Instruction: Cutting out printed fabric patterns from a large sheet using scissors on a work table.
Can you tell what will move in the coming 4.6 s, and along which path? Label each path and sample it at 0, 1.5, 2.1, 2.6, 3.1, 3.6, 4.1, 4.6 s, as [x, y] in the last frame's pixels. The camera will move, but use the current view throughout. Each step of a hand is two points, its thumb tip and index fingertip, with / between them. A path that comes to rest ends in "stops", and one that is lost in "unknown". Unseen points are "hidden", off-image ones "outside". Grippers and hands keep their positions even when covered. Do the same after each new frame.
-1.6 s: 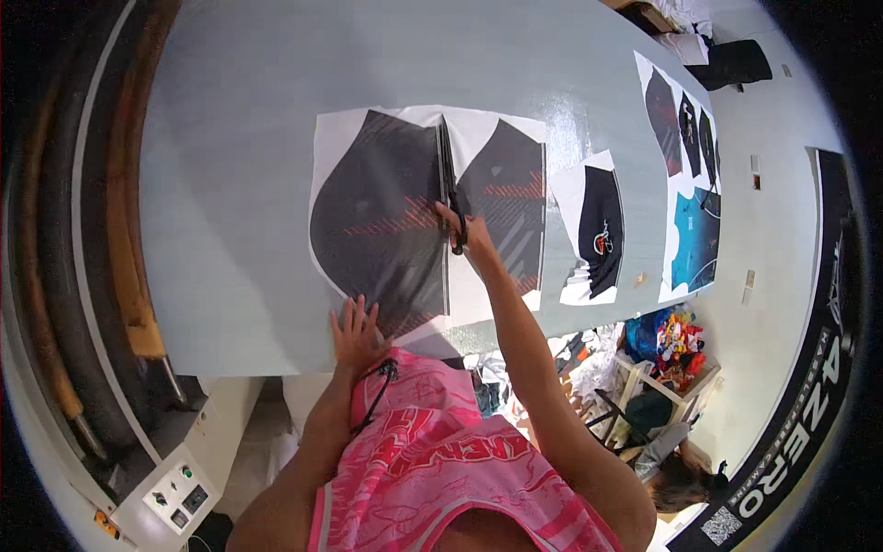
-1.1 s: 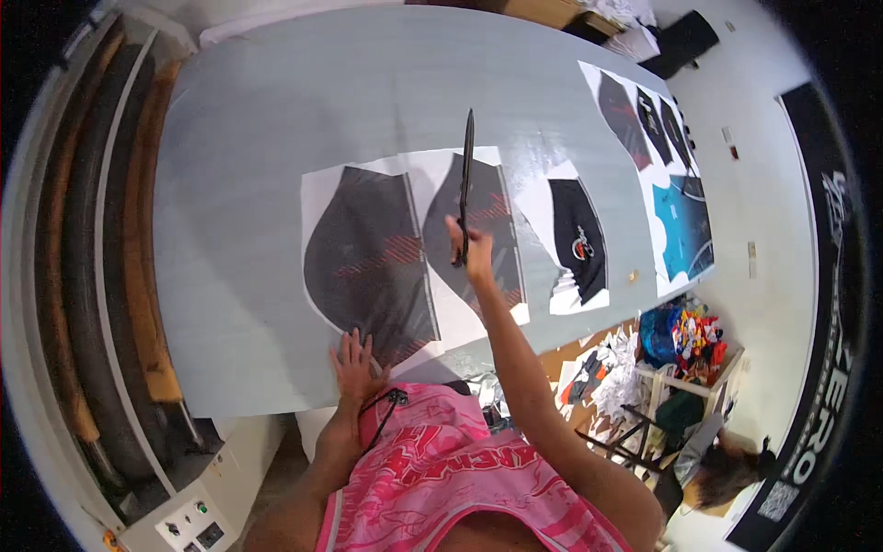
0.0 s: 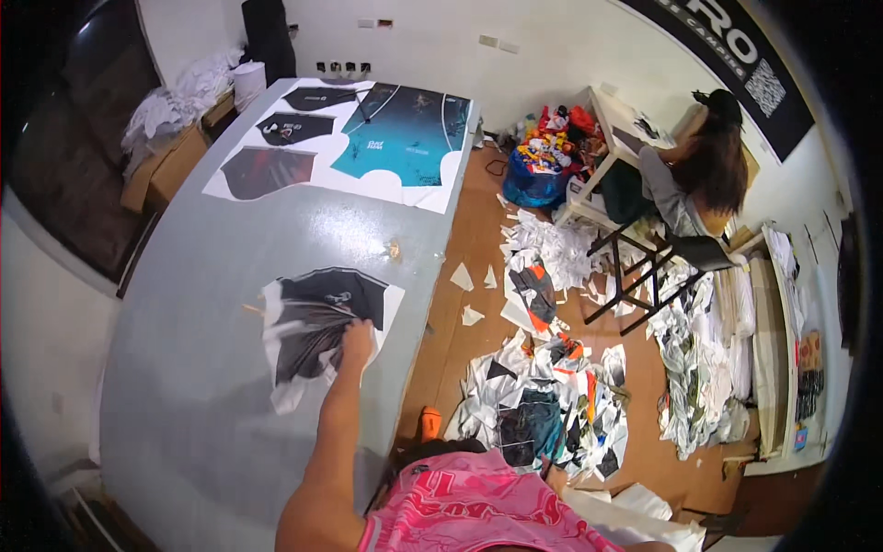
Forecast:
large black-handled shears: hidden [401, 299] [471, 216] [469, 217] [480, 221] [488, 285] [432, 164] [432, 157]
large printed jersey fabric sheet: [352, 138] [352, 138] [332, 170] [331, 167] [332, 168] [350, 147] [364, 128] [365, 144]
left hand: [370, 333]/[364, 322] [300, 329]/[303, 335] [217, 223]/[206, 235] [214, 209]/[204, 213] [196, 220]/[192, 224] [163, 255]/[155, 256] [374, 189]/[353, 188] [333, 240]/[329, 250]
right hand: [545, 455]/[543, 470] [432, 300]/[424, 292] [473, 238]/[478, 230] [470, 248]/[473, 237] [480, 249]/[482, 243] [469, 298]/[477, 298] [444, 170]/[444, 165] [444, 171]/[447, 158]

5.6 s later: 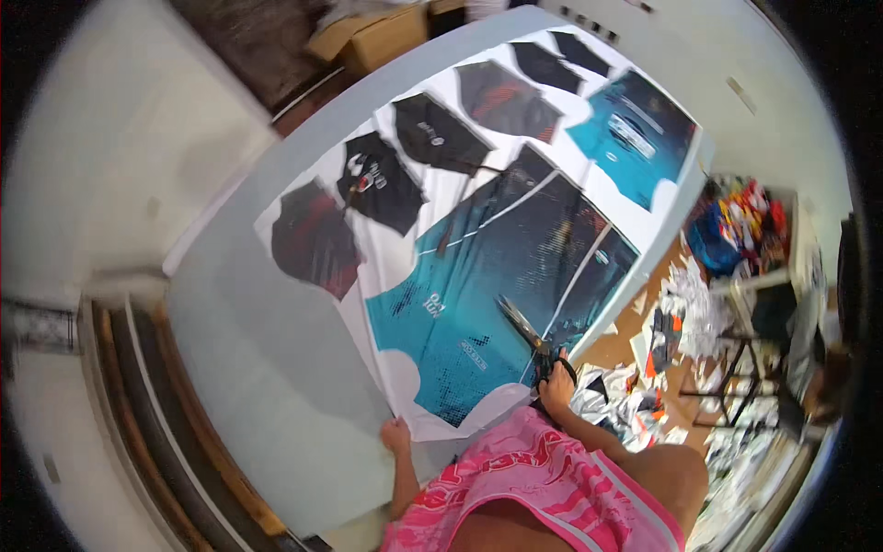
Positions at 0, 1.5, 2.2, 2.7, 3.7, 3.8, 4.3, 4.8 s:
large black-handled shears: [537, 344] [547, 370] [481, 244] [463, 207] [507, 233] [498, 241] [480, 236] [618, 232]
large printed jersey fabric sheet: [476, 221] [496, 212] [479, 222] stops
T-shaped metal wrench: [457, 207] [457, 207] [457, 207] [498, 213] [584, 185] stops
white-handled scissors: [356, 182] [356, 182] [356, 182] [356, 182] [314, 209] [309, 208] [411, 242] [545, 179]
left hand: [397, 416]/[394, 423] [273, 252]/[256, 244] [376, 319]/[351, 308] [360, 329]/[336, 318] [302, 248]/[298, 243] [292, 246]/[288, 243] [359, 307]/[355, 319] [601, 289]/[588, 287]
right hand: [546, 382]/[555, 362] [538, 399]/[562, 375] [487, 276]/[493, 270] [478, 228]/[489, 219] [520, 265]/[526, 244] [513, 269]/[524, 246] [494, 269]/[499, 259] [625, 257]/[623, 256]

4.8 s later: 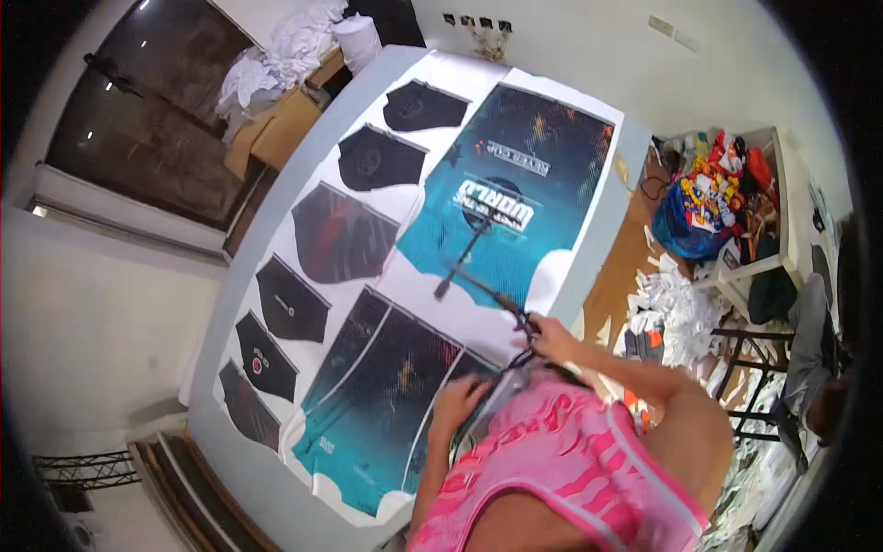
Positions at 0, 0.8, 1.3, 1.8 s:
large black-handled shears: [508, 306] [545, 173] [497, 81] [452, 54]
white-handled scissors: [365, 332] [540, 152] [500, 92] [451, 70]
left hand: [487, 387]/[478, 383] [533, 184]/[525, 179] [484, 185]/[460, 180] [495, 200]/[468, 194]
right hand: [515, 342]/[523, 330] [565, 203]/[565, 191] [516, 107]/[516, 103] [454, 67]/[458, 69]

